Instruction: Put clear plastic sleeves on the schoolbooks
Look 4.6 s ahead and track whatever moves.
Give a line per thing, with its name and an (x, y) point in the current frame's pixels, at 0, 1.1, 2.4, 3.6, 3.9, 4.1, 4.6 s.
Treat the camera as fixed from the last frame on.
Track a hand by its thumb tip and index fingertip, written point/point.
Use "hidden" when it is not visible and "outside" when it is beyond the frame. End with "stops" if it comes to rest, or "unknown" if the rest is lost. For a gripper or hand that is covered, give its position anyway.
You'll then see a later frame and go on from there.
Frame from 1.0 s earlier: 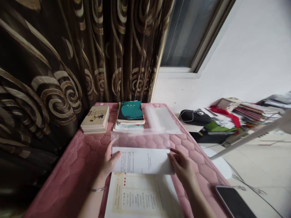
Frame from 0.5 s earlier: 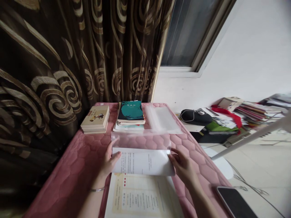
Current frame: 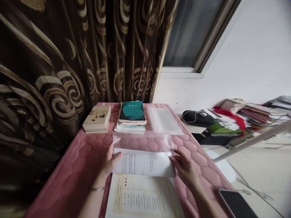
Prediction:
left hand: (121, 151)/(119, 140) (122, 150)/(118, 141) (118, 150)/(115, 152) (116, 149)/(115, 149) (117, 151)/(114, 156) (117, 149)/(116, 154) (116, 151)/(116, 158)

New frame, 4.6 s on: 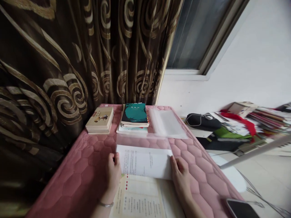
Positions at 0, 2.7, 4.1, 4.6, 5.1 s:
clear plastic book sleeve: (144, 150) (144, 155) (145, 156) (145, 159) (147, 152)
right hand: (172, 157)/(172, 168) (172, 159)/(172, 170) (170, 161)/(175, 170) (168, 165)/(171, 173) (171, 161)/(171, 164)

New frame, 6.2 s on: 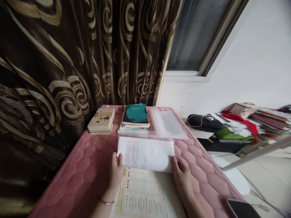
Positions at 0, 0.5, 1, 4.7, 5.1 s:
right hand: (173, 156)/(172, 165) (169, 161)/(171, 164) (170, 158)/(170, 162) (168, 161)/(170, 169) (167, 159)/(171, 170)

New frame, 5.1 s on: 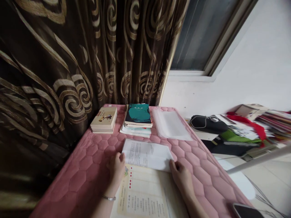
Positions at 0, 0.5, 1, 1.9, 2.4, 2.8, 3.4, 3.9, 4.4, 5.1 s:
clear plastic book sleeve: (147, 153) (150, 147) (150, 148) (150, 150) (152, 151) (153, 152) (151, 150) (150, 149) stops
right hand: (170, 160)/(174, 171) (175, 161)/(175, 165) (176, 160)/(177, 164) (177, 138)/(177, 137) (154, 134)/(154, 136) (157, 137)/(155, 139) (170, 140)/(175, 143) (174, 152)/(171, 151) (174, 152)/(172, 155) (174, 156)/(179, 147)

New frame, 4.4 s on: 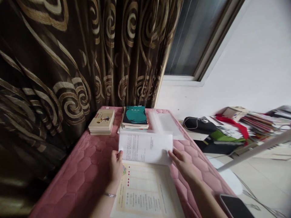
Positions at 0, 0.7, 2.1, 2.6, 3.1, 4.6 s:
open schoolbook: (145, 171) (146, 171) (146, 173) (145, 172) (143, 172) (142, 181)
clear plastic book sleeve: (145, 147) (146, 148) (148, 151) (143, 147) (142, 147) (141, 155)
left hand: (121, 150)/(120, 156) (121, 151)/(120, 156) (122, 150)/(121, 155) (121, 149)/(120, 153) (122, 151)/(118, 147) (118, 160)/(117, 155)
right hand: (168, 150)/(167, 154) (169, 154)/(173, 146) (150, 138)/(151, 140) (146, 163)/(142, 160) (146, 163)/(141, 154) (164, 163)/(167, 155)

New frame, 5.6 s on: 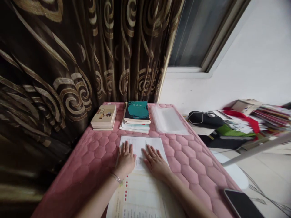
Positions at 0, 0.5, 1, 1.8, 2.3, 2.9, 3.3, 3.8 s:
left hand: (134, 155)/(132, 145) (136, 149)/(132, 142) (131, 145)/(129, 136) (126, 141)/(129, 138) (123, 139)/(128, 137) (123, 137)/(125, 137) (123, 136)/(124, 135) (122, 135)/(123, 135)
right hand: (145, 159)/(143, 150) (133, 138)/(131, 136) unknown

